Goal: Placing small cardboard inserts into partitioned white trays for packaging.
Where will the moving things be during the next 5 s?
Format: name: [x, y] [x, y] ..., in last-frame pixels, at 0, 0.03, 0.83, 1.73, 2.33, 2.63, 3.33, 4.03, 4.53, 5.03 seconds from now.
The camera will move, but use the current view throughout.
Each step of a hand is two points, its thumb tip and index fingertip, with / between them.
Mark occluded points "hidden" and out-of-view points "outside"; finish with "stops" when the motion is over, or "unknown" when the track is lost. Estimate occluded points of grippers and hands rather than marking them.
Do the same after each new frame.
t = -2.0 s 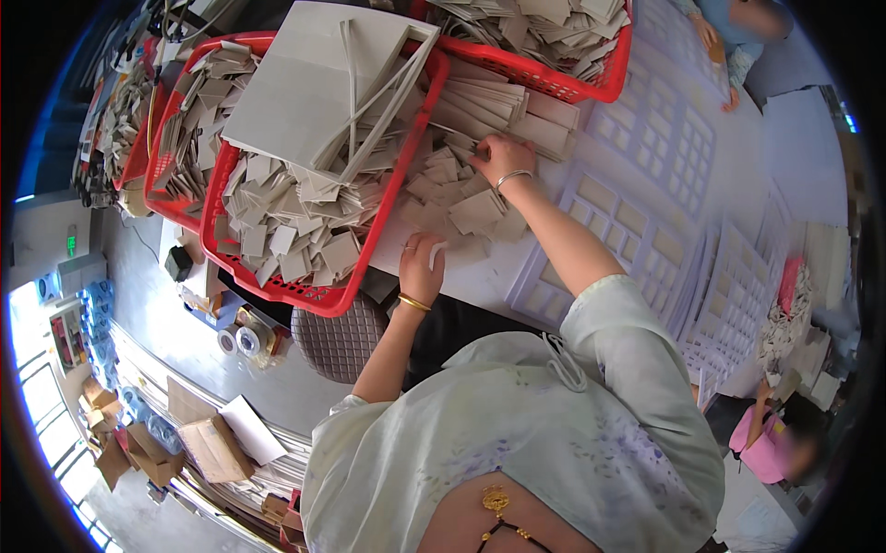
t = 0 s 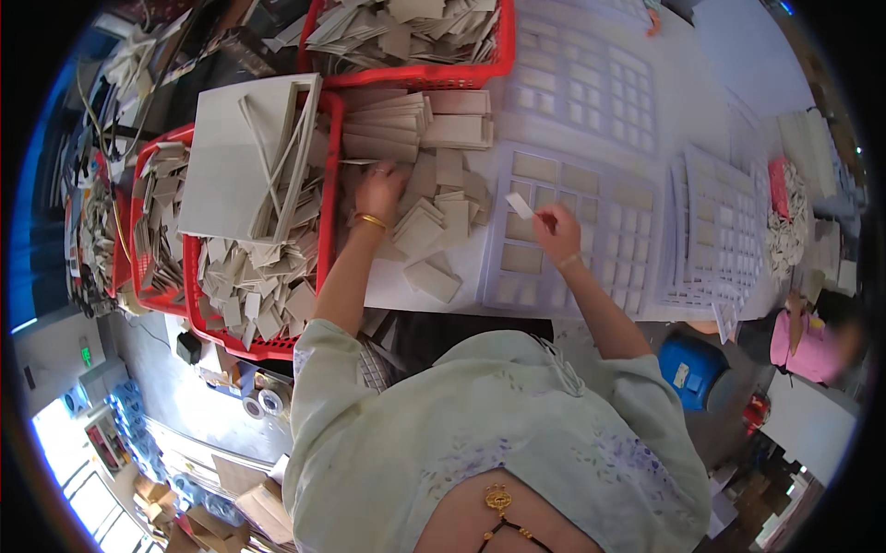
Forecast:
white partitioned tray: [576, 235] [576, 235] [576, 235] [576, 235] [576, 235] [581, 242] [597, 239] [722, 224] [729, 218] [729, 218]
small cardboard insert: [519, 206] [528, 213] [547, 267] [531, 291] [531, 295] [538, 294] [538, 294] hidden hidden hidden
small cardboard insert: hidden hidden [445, 216] [514, 289] [512, 290] [521, 291] [521, 291] hidden hidden hidden
left hand: [399, 184]/[404, 177] [398, 183]/[403, 176] [438, 225]/[438, 218] [500, 281]/[500, 278] [481, 305]/[495, 296] [467, 295]/[483, 271] [461, 298]/[477, 269] [474, 300]/[478, 269] [481, 289]/[486, 266] [486, 292]/[491, 269]
right hand: [534, 217]/[539, 214] [540, 225]/[545, 223] [555, 271]/[558, 271] [525, 285]/[524, 282] [532, 311]/[526, 293] [598, 296]/[613, 283] [675, 320]/[671, 308] [770, 229]/[770, 231] [472, 142]/[474, 114] [368, 166]/[368, 151]

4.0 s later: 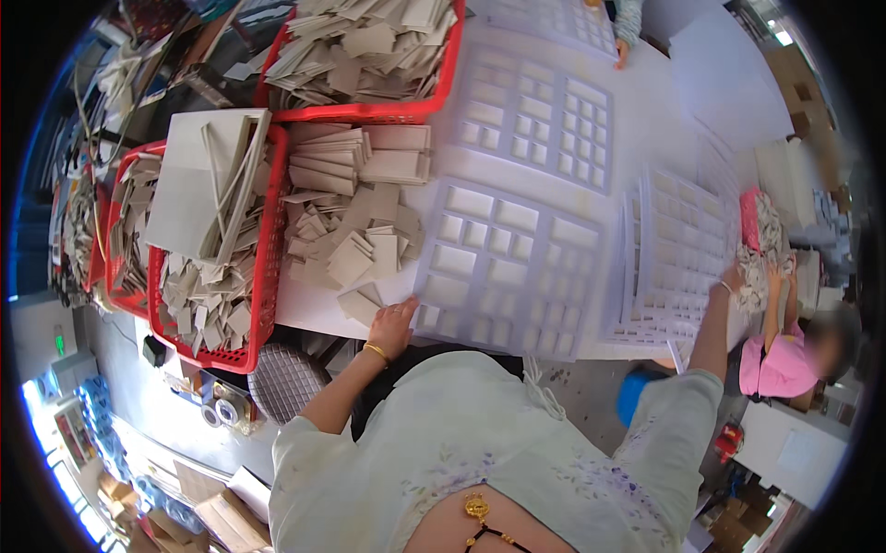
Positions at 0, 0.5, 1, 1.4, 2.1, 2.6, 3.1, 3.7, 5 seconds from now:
long cardboard insert: hidden hidden hidden [467, 164] [575, 236] stops
round brown quilted stool: [288, 383] [288, 383] [288, 383] [288, 383] [288, 383] [288, 383] [288, 383] [287, 395] [371, 398]
left hand: [409, 330]/[413, 300] [415, 320]/[421, 298] [421, 323]/[426, 301] [415, 325]/[424, 306] [401, 330]/[412, 305] [401, 329]/[412, 306] [375, 340]/[373, 331] [335, 387]/[341, 378] [409, 395]/[413, 389]
right hand: [735, 259]/[736, 262] [413, 176]/[416, 148] [309, 197]/[310, 183] [509, 173]/[515, 172] [593, 244]/[596, 242] [588, 249]/[591, 242] [610, 240]/[610, 226] [551, 261]/[546, 254] [532, 393]/[527, 386]

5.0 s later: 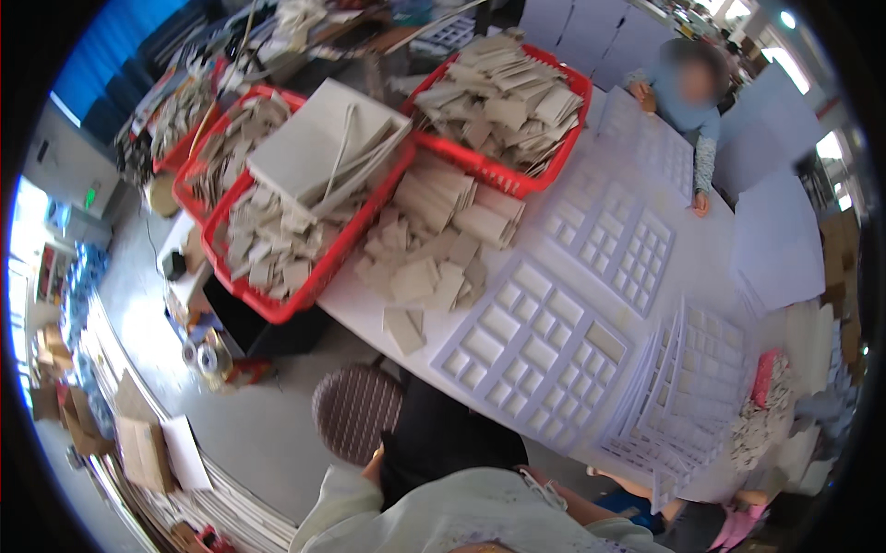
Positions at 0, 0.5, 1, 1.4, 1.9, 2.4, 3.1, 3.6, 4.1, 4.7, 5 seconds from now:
round brown quilted stool: [360, 412] [336, 378] hidden hidden hidden hidden hidden hidden hidden hidden hidden
left hand: [390, 432]/[396, 429] [328, 439]/[318, 436] [315, 387]/[308, 385] [370, 388]/[362, 384] [362, 423]/[352, 410] [362, 392]/[368, 386] [428, 329]/[434, 304] [425, 328]/[430, 303] [421, 336]/[422, 309] [416, 335]/[412, 314] [417, 337]/[413, 317]
right hand: [512, 474]/[509, 467] [399, 431]/[405, 421] [382, 417]/[383, 415] [411, 437]/[414, 435] [426, 462]/[434, 455] [482, 450]/[488, 454] [472, 452]/[477, 455] [457, 437]/[463, 441] [511, 368]/[513, 366] [546, 118]/[555, 113] [543, 103]/[545, 103]

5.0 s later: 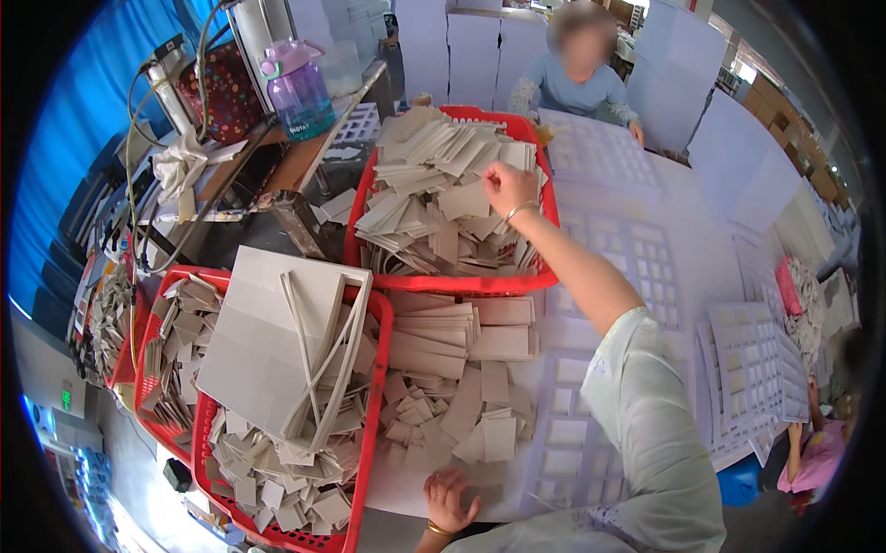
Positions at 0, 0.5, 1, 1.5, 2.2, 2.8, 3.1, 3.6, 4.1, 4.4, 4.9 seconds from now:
rectangular cardboard insert: hidden hidden hidden [521, 225] [563, 444] [598, 463] [655, 375] [615, 373] [612, 375] [607, 375] [617, 375]
rectangular cardboard insert: hidden hidden hidden hidden [557, 446] [594, 470] [576, 379] [569, 370] [576, 371] stops
left hand: [480, 495]/[466, 480] [477, 495]/[466, 482] [474, 493]/[466, 481] [472, 488]/[465, 479] [476, 473]/[471, 464] [569, 460]/[568, 457] [554, 372]/[554, 368] [549, 358]/[554, 354] [553, 387]/[564, 383] [564, 449]/[579, 438] [307, 511]/[307, 506]
right hand: [486, 177]/[489, 176] [524, 208]/[537, 196] [532, 238]/[529, 218] [530, 221]/[522, 209] [579, 438]/[582, 428] [610, 461]/[614, 457] [659, 385]/[662, 381] [623, 368]/[621, 362] [621, 366]/[618, 365] [613, 380]/[611, 378] [604, 370]/[594, 358]

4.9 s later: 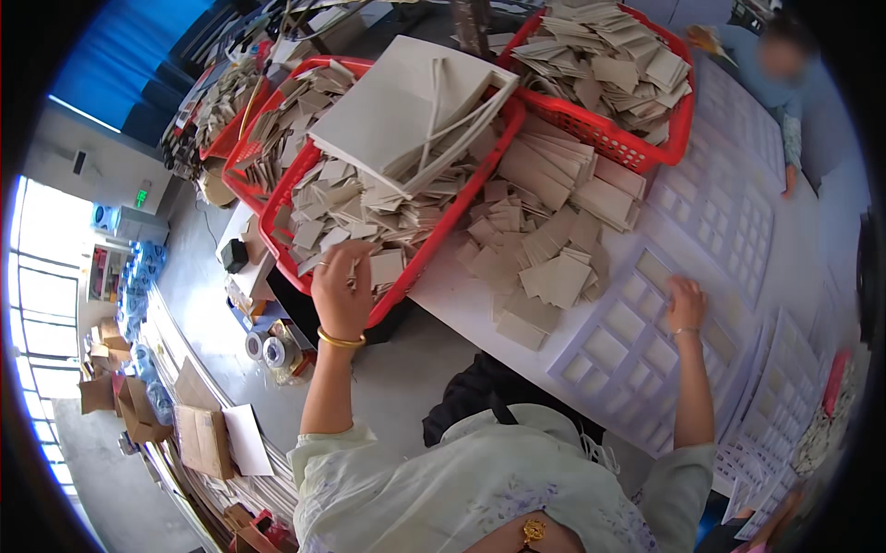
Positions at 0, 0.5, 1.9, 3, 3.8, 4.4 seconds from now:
small square cardboard insert: hidden hidden [668, 320] [644, 305] [635, 308] [635, 307]
left hand: [363, 255]/[367, 248] [388, 287]/[380, 259] [604, 288]/[607, 280] [620, 286]/[623, 279] [616, 283]/[613, 275] [613, 286]/[615, 272]
right hand: [675, 300]/[672, 282] [569, 227]/[569, 219] [677, 327]/[680, 320] [657, 301]/[656, 296] [644, 304]/[644, 299] [637, 319]/[637, 316]

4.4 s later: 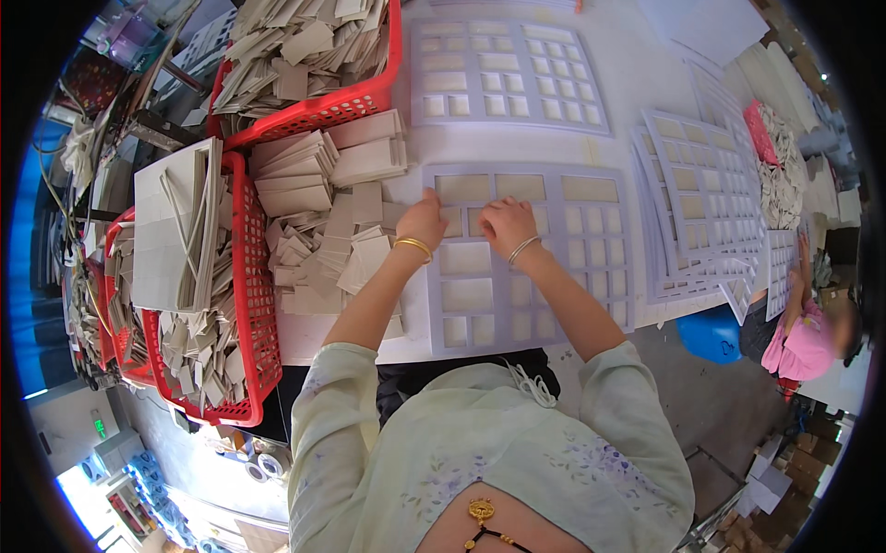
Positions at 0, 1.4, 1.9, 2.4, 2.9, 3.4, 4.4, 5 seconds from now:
small square cardboard insert: hidden hidden [199, 371] [200, 404] [341, 316] [508, 220] stops
small square cardboard insert: hidden hidden hidden [208, 363] [429, 255] [540, 216] stops
left hand: [442, 219]/[435, 206] [232, 350]/[221, 344] [211, 376]/[202, 373] [202, 390]/[195, 387] [232, 379]/[220, 383] [493, 216]/[493, 209] [495, 244]/[507, 234] [382, 281]/[364, 259]
right hand: [489, 229]/[486, 227] [467, 214]/[458, 210] [221, 352]/[223, 351] [225, 351]/[221, 350] [448, 250]/[448, 238] [549, 208]/[546, 204] [544, 233]/[540, 233] [425, 249]/[408, 224]

